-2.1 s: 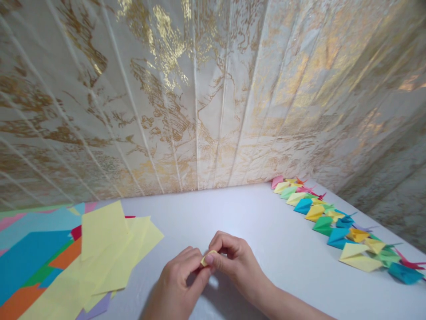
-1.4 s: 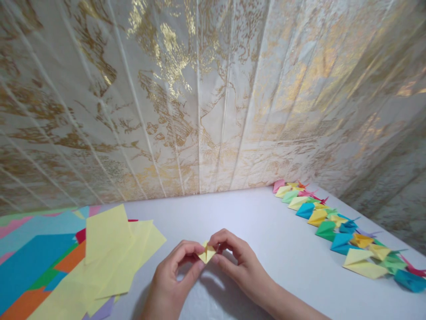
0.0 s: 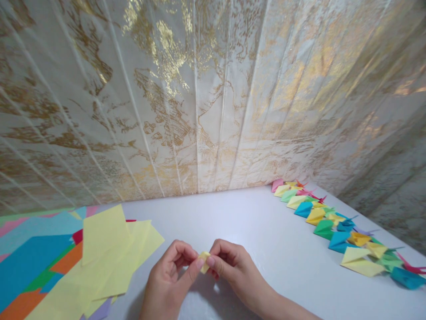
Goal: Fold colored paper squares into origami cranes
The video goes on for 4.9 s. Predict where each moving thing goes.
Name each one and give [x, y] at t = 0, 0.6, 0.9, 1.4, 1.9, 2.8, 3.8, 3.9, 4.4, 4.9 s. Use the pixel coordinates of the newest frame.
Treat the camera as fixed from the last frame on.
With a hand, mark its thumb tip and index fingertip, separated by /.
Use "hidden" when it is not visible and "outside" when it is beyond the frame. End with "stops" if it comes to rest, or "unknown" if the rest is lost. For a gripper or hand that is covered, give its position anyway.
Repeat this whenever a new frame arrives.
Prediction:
left hand: [207, 255]/[194, 265] [208, 262]/[211, 260] [199, 250]/[198, 268] [205, 253]/[205, 272] [208, 257]/[205, 276] [212, 264]/[211, 280] [202, 259]/[199, 262] [202, 264]/[198, 264] [198, 257]/[196, 268] [197, 259]/[193, 261]
right hand: [204, 259]/[210, 271] [205, 268]/[207, 270] [213, 273]/[198, 265] [209, 266]/[202, 275] [206, 266]/[210, 271] [208, 260]/[215, 253] [208, 254]/[209, 259] [206, 256]/[208, 258] [203, 256]/[207, 264] [217, 244]/[214, 248]

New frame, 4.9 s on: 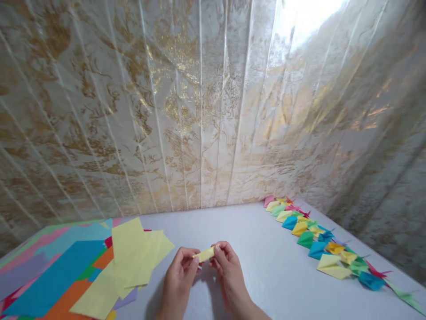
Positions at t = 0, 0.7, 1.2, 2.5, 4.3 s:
yellow folded origami piece: [205, 254] [212, 268] [208, 271] [254, 286] [381, 300]
left hand: [202, 253]/[199, 258] [211, 271]/[209, 275] [204, 268]/[205, 271] [210, 285]/[210, 273] [105, 237]/[85, 253]
right hand: [216, 244]/[215, 251] [207, 266]/[212, 273] [210, 264]/[206, 261] [262, 272]/[251, 264] [202, 288]/[200, 301]

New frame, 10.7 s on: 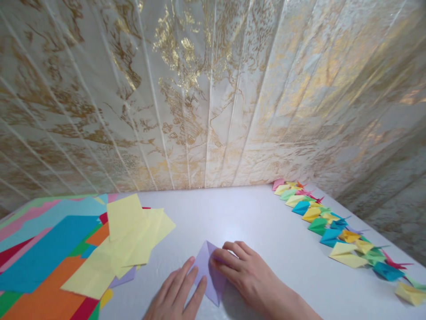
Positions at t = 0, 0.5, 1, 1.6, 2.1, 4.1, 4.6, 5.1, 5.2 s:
lavender paper square: [209, 271] [205, 260] [205, 258] [205, 257] [206, 256] [207, 272] [202, 264] stops
right hand: [221, 274]/[211, 273] [219, 256]/[214, 258] [213, 248]/[207, 251] [213, 247]/[207, 251] [210, 264]/[207, 252] [224, 275]/[213, 281] [214, 258]/[208, 256] [215, 255]/[204, 259] [215, 255]/[204, 259]

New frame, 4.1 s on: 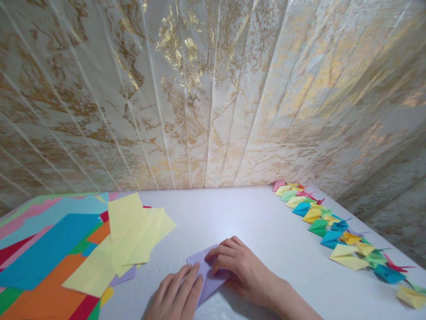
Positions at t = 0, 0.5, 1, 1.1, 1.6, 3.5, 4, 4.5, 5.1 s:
lavender paper square: [207, 271] [201, 263] [201, 262] [201, 263] [202, 262] [211, 257] stops
right hand: [224, 275]/[212, 281] [214, 258]/[207, 255] [215, 255]/[204, 259] [215, 254]/[204, 258] [216, 253]/[206, 256] [219, 314]/[211, 289] [225, 259]/[221, 259] [224, 251]/[215, 253] [225, 251]/[215, 252]

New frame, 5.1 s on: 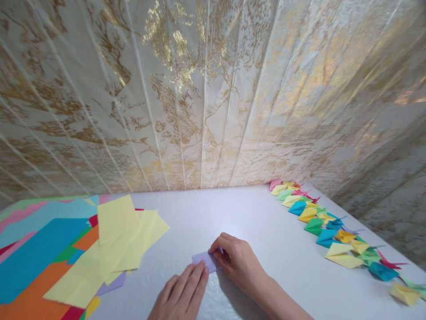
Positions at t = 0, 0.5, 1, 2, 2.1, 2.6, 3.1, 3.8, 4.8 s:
lavender paper square: [205, 262] [205, 262] [206, 261] [211, 251] [216, 244] [200, 261] [199, 268] [208, 270] [208, 245]
left hand: [189, 293]/[205, 273] [201, 303]/[208, 273] [208, 311]/[207, 274] [191, 277]/[194, 251] [199, 262]/[194, 235] [197, 244]/[190, 255] [201, 251]/[196, 265] [205, 259]/[204, 270] [207, 260]/[208, 279]
right hand: [220, 253]/[210, 255] [220, 254]/[209, 255] [216, 267]/[210, 257] [220, 263]/[216, 249] [219, 254]/[220, 247] [215, 259]/[213, 240] [209, 265]/[206, 274] [210, 260]/[208, 258] [213, 262]/[213, 268]

